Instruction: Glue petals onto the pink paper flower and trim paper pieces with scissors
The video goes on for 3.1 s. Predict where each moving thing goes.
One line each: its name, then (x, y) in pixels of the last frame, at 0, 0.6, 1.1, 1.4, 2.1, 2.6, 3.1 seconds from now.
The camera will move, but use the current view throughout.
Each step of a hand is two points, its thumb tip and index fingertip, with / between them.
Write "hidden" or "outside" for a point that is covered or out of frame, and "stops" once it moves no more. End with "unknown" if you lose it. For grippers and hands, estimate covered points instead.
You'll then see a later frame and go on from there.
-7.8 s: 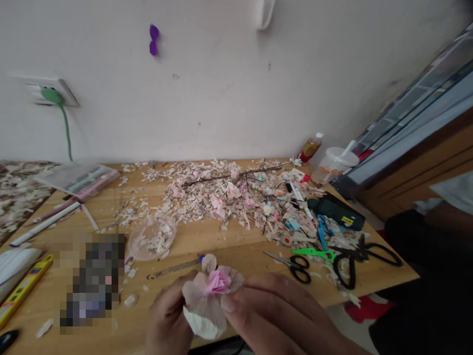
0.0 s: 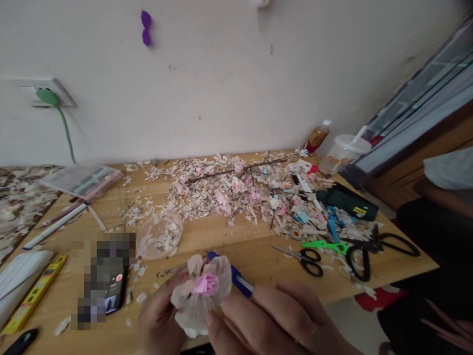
pink and white paper flower on a twig stem: (202, 292) (209, 286) (213, 287) stops
left hand: (197, 287)/(198, 277) (207, 284)/(205, 272) (208, 283)/(208, 278) (212, 286)/(212, 283) (212, 287)/(212, 280) (211, 287)/(210, 290) (211, 285)/(209, 293)
right hand: (227, 325)/(211, 316) (234, 315)/(216, 311) (234, 312)/(218, 311) (230, 320)/(222, 313) (241, 306)/(232, 306) (237, 309)/(228, 316) (235, 308)/(224, 300)

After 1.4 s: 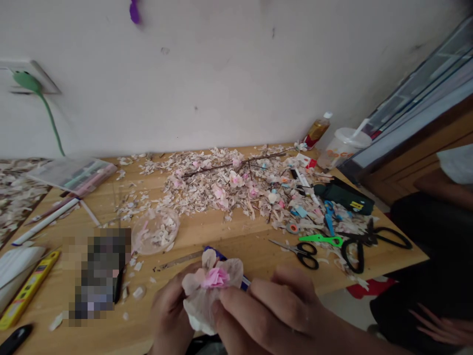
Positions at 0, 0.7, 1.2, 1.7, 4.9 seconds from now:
pink and white paper flower on a twig stem: (211, 288) (210, 288) (210, 288) (208, 288) (173, 256)
left hand: (209, 284)/(209, 281) (208, 285)/(208, 277) (207, 285)/(206, 288) (207, 283)/(205, 291) (174, 260)/(167, 267)
right hand: (226, 320)/(219, 313) (238, 306)/(228, 306) (234, 310)/(224, 317) (232, 309)/(220, 301) unknown

